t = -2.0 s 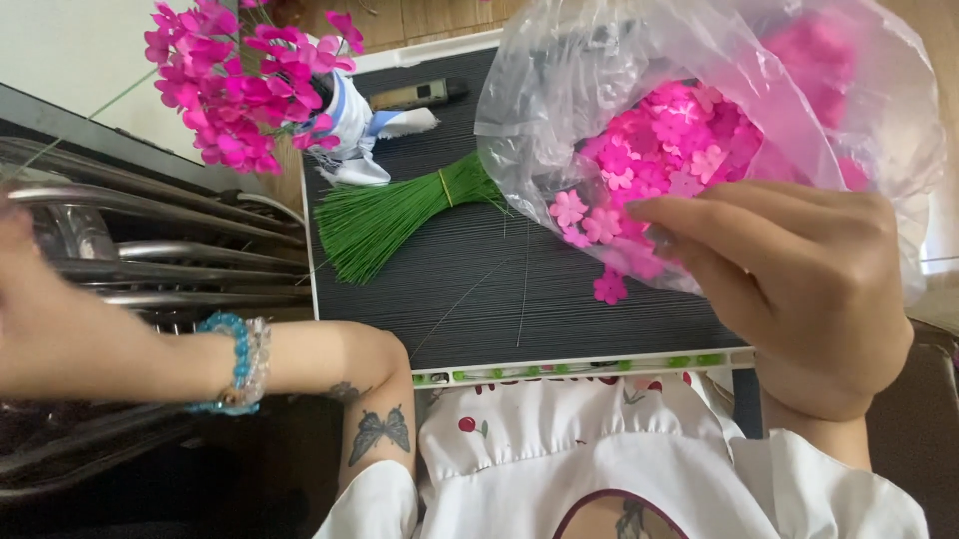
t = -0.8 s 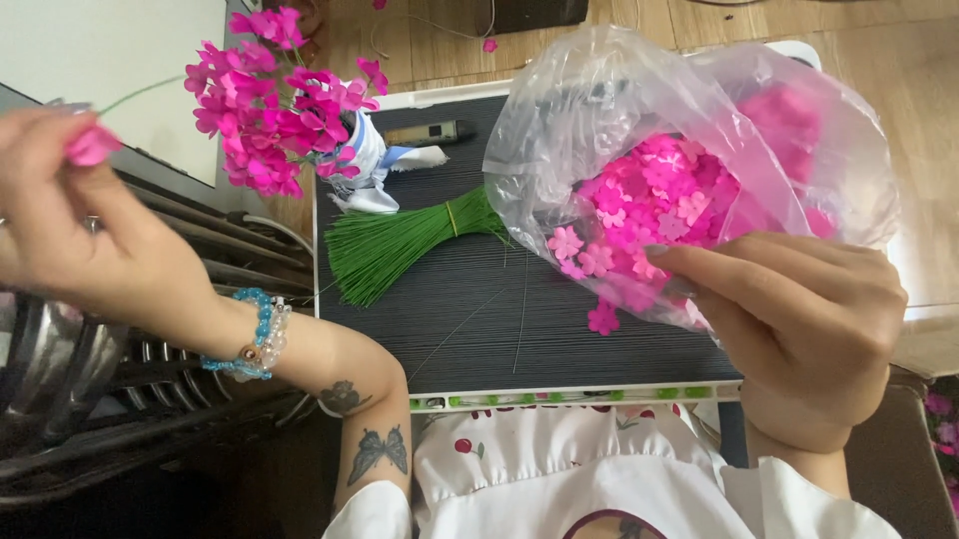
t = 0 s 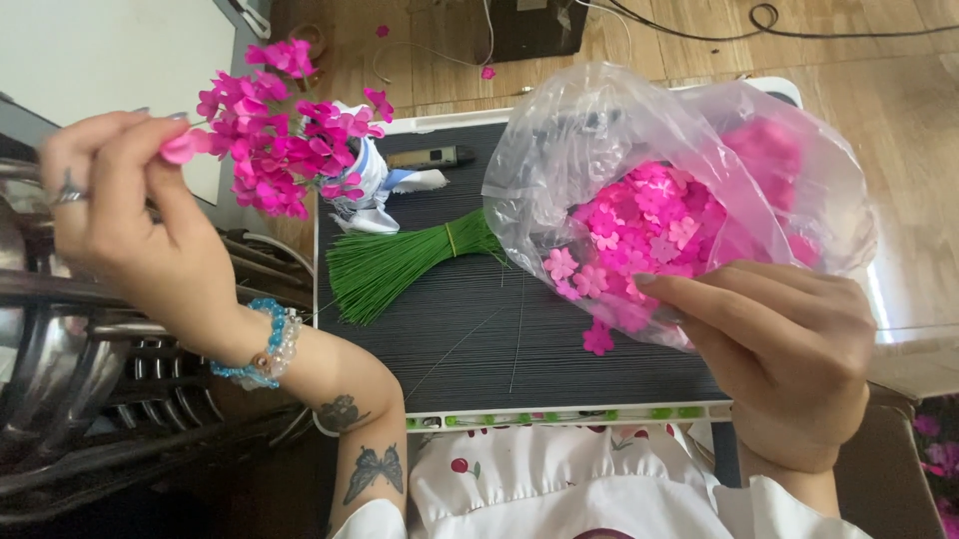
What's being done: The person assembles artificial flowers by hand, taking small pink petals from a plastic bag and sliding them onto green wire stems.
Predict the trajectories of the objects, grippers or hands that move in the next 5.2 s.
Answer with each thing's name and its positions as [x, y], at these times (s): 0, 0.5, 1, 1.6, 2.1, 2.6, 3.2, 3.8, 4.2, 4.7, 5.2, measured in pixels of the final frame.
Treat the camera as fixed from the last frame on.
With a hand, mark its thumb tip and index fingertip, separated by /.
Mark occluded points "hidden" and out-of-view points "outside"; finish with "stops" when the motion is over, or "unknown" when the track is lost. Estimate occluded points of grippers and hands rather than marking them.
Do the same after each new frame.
pink flower on a green wire stem: [186, 144] [259, 120] hidden hidden hidden hidden hidden hidden hidden hidden hidden
green wire stem: hidden hidden hidden hidden hidden [643, 314] [650, 331] [874, 296] [817, 295] [821, 279] hidden
left hand: [149, 129]/[182, 123] [279, 122]/[257, 69] [474, 208]/[465, 216] [501, 134]/[500, 140] [533, 285]/[546, 282] [624, 350]/[619, 331] [643, 408]/[644, 360] [642, 342]/[633, 318] [613, 318]/[594, 315] [606, 325]/[593, 316] [638, 258]/[643, 232]
right hand: [664, 296]/[653, 283] [669, 299]/[659, 289] [737, 308]/[706, 285] [720, 305]/[716, 288] [613, 315]/[617, 273] [656, 299]/[661, 296] [687, 342]/[671, 329] [639, 321]/[662, 312] [638, 318]/[613, 300] [626, 331]/[613, 314] [748, 277]/[709, 255]

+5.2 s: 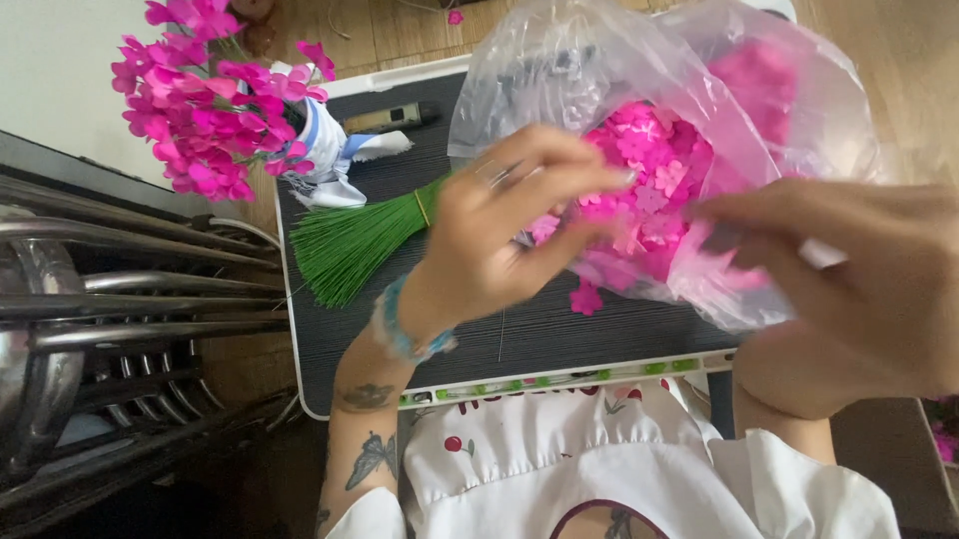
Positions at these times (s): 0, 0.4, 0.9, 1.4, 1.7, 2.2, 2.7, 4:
thin metal needle: hidden [712, 206] [714, 210] [711, 221] [710, 224] [705, 226] [668, 161] [645, 233]
small pink flower petal: hidden hidden hidden hidden hidden hidden [554, 214] [621, 247]
left hand: [615, 218]/[618, 188] [573, 169]/[595, 145] [605, 159]/[598, 163] [612, 159]/[620, 157] [620, 157]/[609, 160] [618, 154]/[619, 151] [628, 183]/[641, 160] [598, 265]/[582, 249]
right hand: [741, 229]/[696, 207] [781, 216]/[749, 196] [799, 211]/[755, 196] [784, 217]/[756, 202] [791, 219]/[757, 205] [777, 222]/[751, 206] [711, 176]/[710, 173] [685, 241]/[664, 223]

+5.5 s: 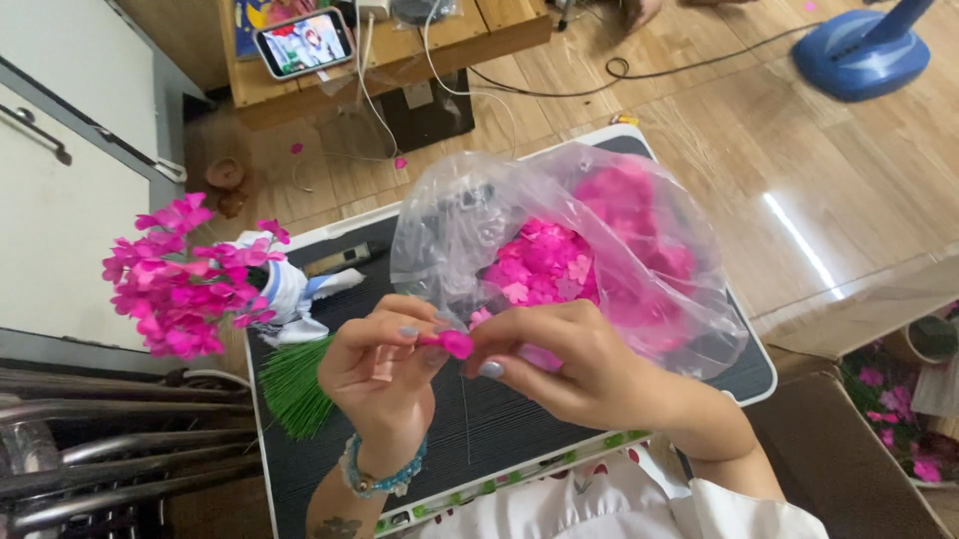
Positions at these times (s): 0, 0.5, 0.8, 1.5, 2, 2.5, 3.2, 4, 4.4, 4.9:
green wire stem: [426, 341] [460, 360] [466, 358] hidden hidden hidden [417, 318] hidden hidden hidden
small pink flower petal: [453, 343] [486, 363] [495, 360] [489, 368] [483, 386] [486, 400] [365, 309] [65, 278] [161, 247] hidden
left hand: [444, 345]/[415, 341] [463, 368]/[439, 366] [470, 367]/[446, 369] [477, 375]/[476, 353] [461, 388]/[469, 374] [458, 403]/[471, 384] [362, 312]/[356, 310] [48, 278]/[56, 278] [158, 238]/[153, 234] [202, 236]/[170, 217]
right hand: [487, 366]/[468, 346] [493, 370]/[490, 351] [500, 370]/[494, 351] [501, 368]/[495, 353] [503, 380]/[493, 366] [505, 385]/[495, 380] [491, 340]/[467, 320] [538, 313]/[521, 302] [561, 312]/[536, 305] [570, 294]/[553, 281]

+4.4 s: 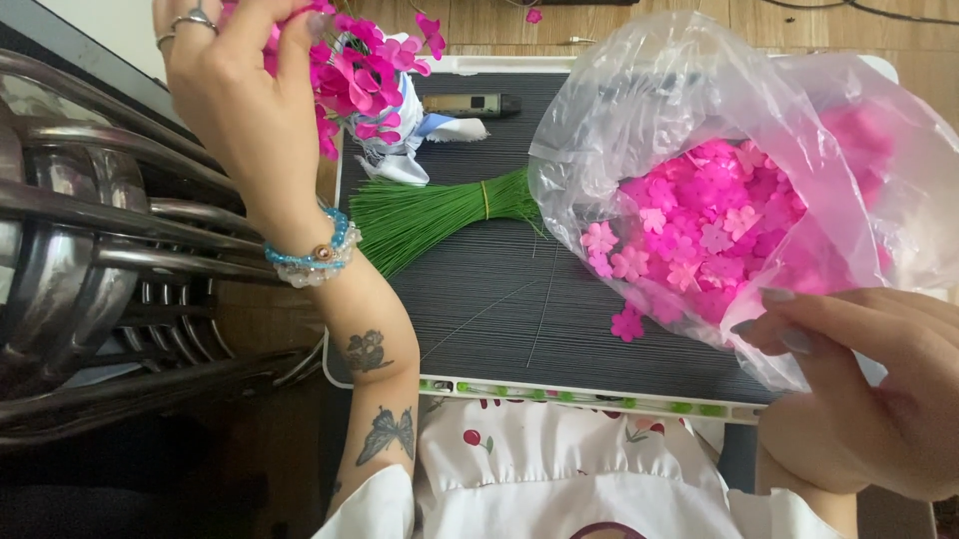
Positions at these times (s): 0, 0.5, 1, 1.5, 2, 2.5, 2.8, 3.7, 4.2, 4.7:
left hand: [306, 6]/outside [364, 27]/outside [519, 159]/[516, 167] [521, 138]/[523, 154] [541, 148]/[544, 160] [531, 149]/[540, 158] [544, 134]/[550, 146] [584, 79]/[586, 88] [629, 140]/[655, 117] [765, 307]/[776, 296]
right hand: [802, 321]/[770, 298] [818, 301]/[796, 273] [852, 314]/[845, 280] [882, 305]/[877, 285] [899, 307]/[886, 291] [899, 314]/[890, 298] [901, 315]/[889, 292] [912, 320]/[889, 298] [790, 286]/[827, 261] [774, 277]/[772, 289]

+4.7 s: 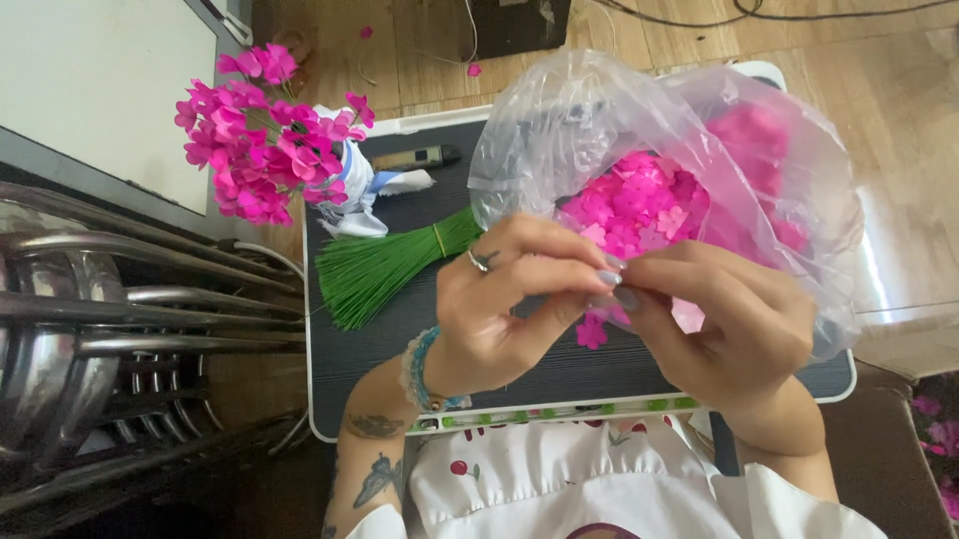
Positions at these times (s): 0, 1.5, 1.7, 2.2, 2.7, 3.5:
green wire stem: [619, 279] [612, 306] [569, 307] [569, 331] [564, 313] hidden
left hand: [601, 293]/[605, 283] [597, 337]/[594, 311] [527, 320]/[520, 302] [515, 371]/[514, 346] [499, 360]/[485, 325] [620, 285]/[622, 259]
right hand: [630, 268]/[630, 278] [636, 315]/[616, 294] [627, 308]/[615, 292] [632, 329]/[600, 314] [651, 317]/[631, 303] [728, 277]/[699, 297]

